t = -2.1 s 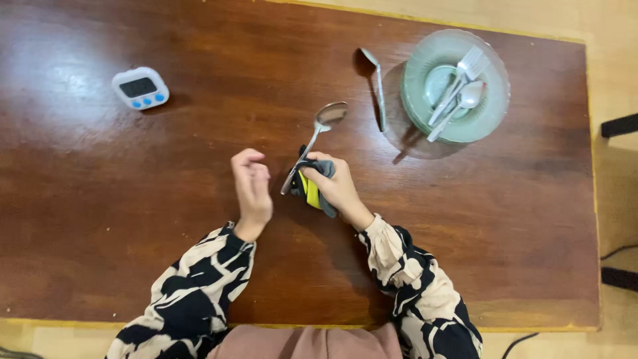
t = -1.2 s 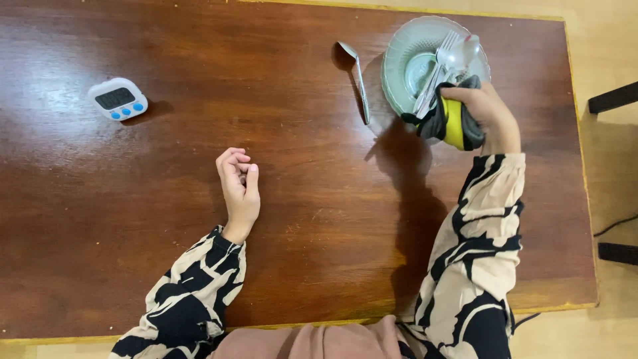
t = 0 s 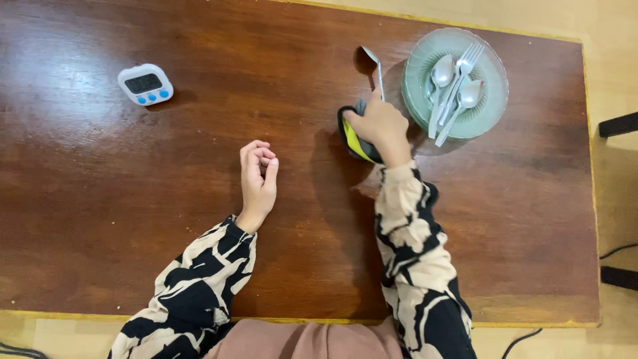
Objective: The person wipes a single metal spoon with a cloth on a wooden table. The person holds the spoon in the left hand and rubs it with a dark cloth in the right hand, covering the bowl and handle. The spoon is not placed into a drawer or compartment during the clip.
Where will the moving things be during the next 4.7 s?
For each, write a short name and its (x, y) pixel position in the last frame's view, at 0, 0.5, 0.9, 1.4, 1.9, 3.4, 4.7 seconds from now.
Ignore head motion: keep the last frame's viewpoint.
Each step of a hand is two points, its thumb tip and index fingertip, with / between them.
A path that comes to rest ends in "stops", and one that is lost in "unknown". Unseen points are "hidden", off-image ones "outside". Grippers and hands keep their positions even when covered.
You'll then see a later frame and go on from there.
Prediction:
metal spoon: (380, 80) (377, 69) (357, 77) (289, 142) (280, 155) stops
dark gray and yellow cloth: (359, 136) (396, 116) (400, 120) (337, 171) (333, 195) (337, 127) (326, 142)
left hand: (272, 159)/(271, 159) (274, 160)/(273, 160) (266, 158)/(273, 159) (294, 154)/(302, 135) (302, 139)/(313, 151) (300, 157)/(315, 134) (297, 159)/(315, 146)
right hand: (345, 113)/(379, 90) (377, 81)/(377, 86) (375, 81)/(372, 88) (298, 158)/(319, 147) (298, 177)/(306, 177) (324, 149)/(318, 133) (315, 171)/(306, 164)

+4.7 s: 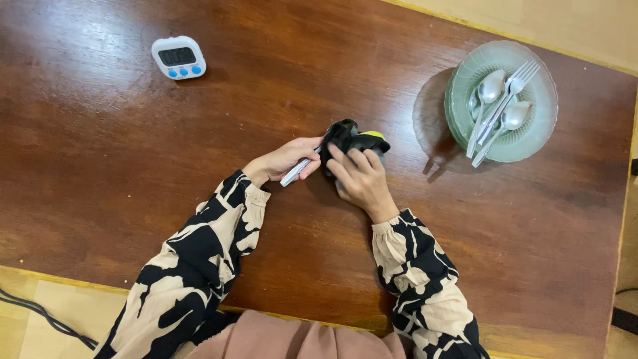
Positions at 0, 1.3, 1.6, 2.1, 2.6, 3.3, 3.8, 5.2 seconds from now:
dark gray and yellow cloth: (353, 144) (359, 143) (356, 143) (350, 147) (366, 140) (352, 149) (349, 148) (370, 138)
right hand: (337, 171)/(330, 163) (344, 168)/(334, 160) (338, 172)/(329, 162) (333, 175)/(325, 167) (352, 161)/(341, 155) (338, 175)/(328, 170) (337, 177)/(326, 170) (359, 161)/(347, 152)

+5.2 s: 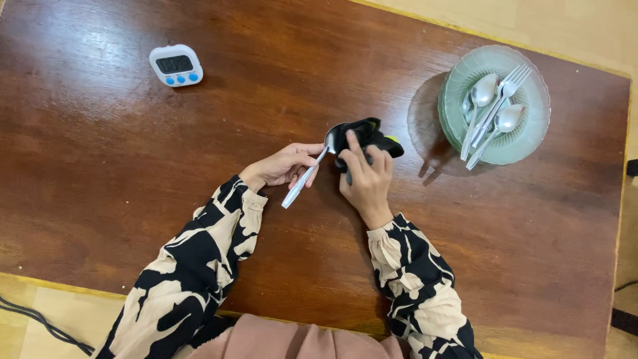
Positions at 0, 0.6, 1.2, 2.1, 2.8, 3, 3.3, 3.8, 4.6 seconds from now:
metal spoon: (318, 163) (318, 160) (312, 161) (312, 150) (312, 150) (311, 152) (309, 154) (310, 157) (318, 173)
dark gray and yellow cloth: (365, 141) (353, 147) (343, 158) (330, 166) (323, 174) (315, 183) (326, 170) (317, 181) (308, 190)
left hand: (315, 162)/(333, 147) (319, 152)/(330, 137) (317, 144)/(324, 136) (316, 138)/(324, 126) (315, 138)/(322, 125) (315, 138)/(322, 125) (316, 139)/(325, 126) (318, 141)/(328, 128) (327, 159)/(341, 145)
right hand: (354, 164)/(343, 156) (341, 171)/(330, 165) (331, 185)/(320, 181) (320, 193)/(311, 189) (308, 207)/(301, 200) (306, 217)/(297, 211) (313, 198)/(303, 192) (302, 210)/(296, 207) (298, 221)/(289, 220)

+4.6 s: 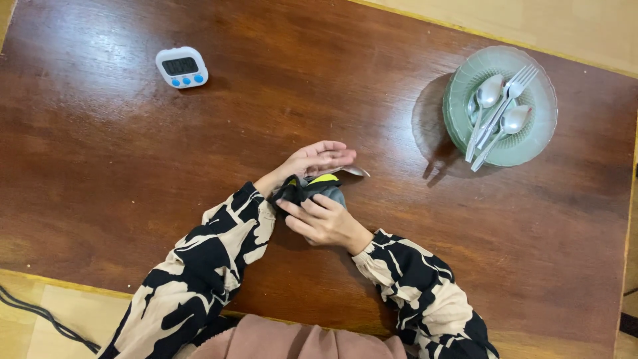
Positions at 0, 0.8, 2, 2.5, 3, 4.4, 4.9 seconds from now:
metal spoon: (321, 174) (322, 163) (315, 161) (313, 160) (312, 162) (302, 168) (301, 170)
dark gray and yellow cloth: (311, 190) (323, 173) (330, 169) (350, 157) (346, 160) (334, 164) (331, 167)
left hand: (330, 159)/(344, 146) (315, 139)/(342, 136) (292, 122)/(337, 122) (288, 121)/(335, 120) (293, 122)/(333, 119) (312, 137)/(325, 119) (310, 136)/(327, 122)
right hand: (300, 221)/(292, 220) (308, 204)/(298, 195) (311, 191)/(302, 187) (331, 176)/(322, 168) (329, 175)/(318, 170) (316, 186)/(304, 181) (315, 190)/(303, 186)

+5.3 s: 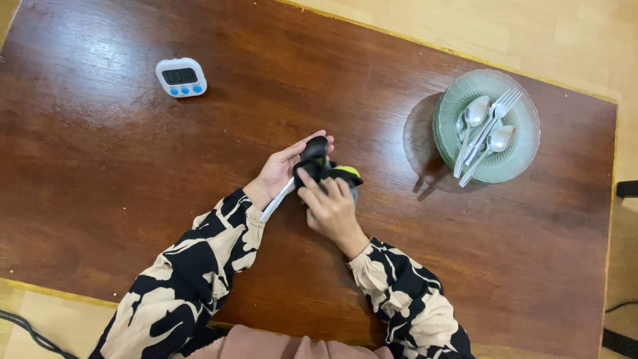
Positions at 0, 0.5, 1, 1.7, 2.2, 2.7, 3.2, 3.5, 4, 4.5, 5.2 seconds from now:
metal spoon: (296, 177) (292, 178) (293, 178) (295, 183) (298, 186) (296, 186) stops
dark gray and yellow cloth: (327, 177) (303, 202) (294, 210) (319, 184) (350, 164) (339, 167) (311, 195) (320, 189) (324, 186) (303, 200) (327, 182)
left hand: (304, 144)/(323, 130) (301, 145)/(318, 131) (303, 147)/(320, 131) (304, 152)/(320, 136) (306, 157)/(322, 143) stops
right hand: (310, 198)/(301, 192) (291, 232)/(282, 231) (282, 237)/(276, 240) (305, 206)/(295, 206) (335, 183)/(325, 176) (326, 188)/(314, 180) (294, 219)/(284, 214) (302, 212)/(293, 208) (306, 207)/(297, 204) (289, 226)/(280, 227) (305, 203)/(299, 203)

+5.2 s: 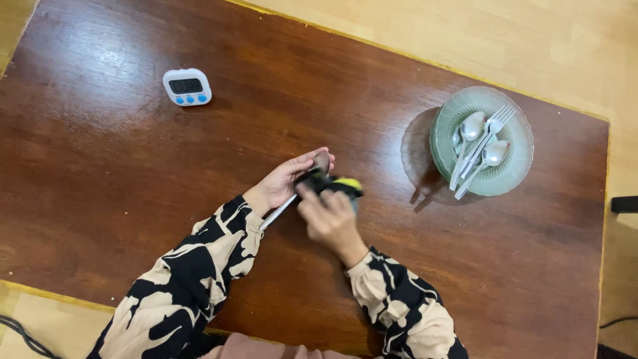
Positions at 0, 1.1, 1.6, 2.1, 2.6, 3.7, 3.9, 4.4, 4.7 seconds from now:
metal spoon: (296, 193) (290, 176) (292, 176) (287, 178) (286, 179) (288, 187) stops
dark gray and yellow cloth: (330, 187) (344, 177) (345, 174) (344, 174) (337, 175) (311, 194) (346, 166) (315, 191) (310, 198)
right hand: (308, 208)/(302, 207) (328, 195)/(320, 184) (327, 189)/(320, 182) (329, 190)/(317, 184) (320, 194)/(308, 189) (300, 219)/(288, 220) (330, 183)/(321, 180) (305, 214)/(293, 213) (297, 224)/(286, 222)

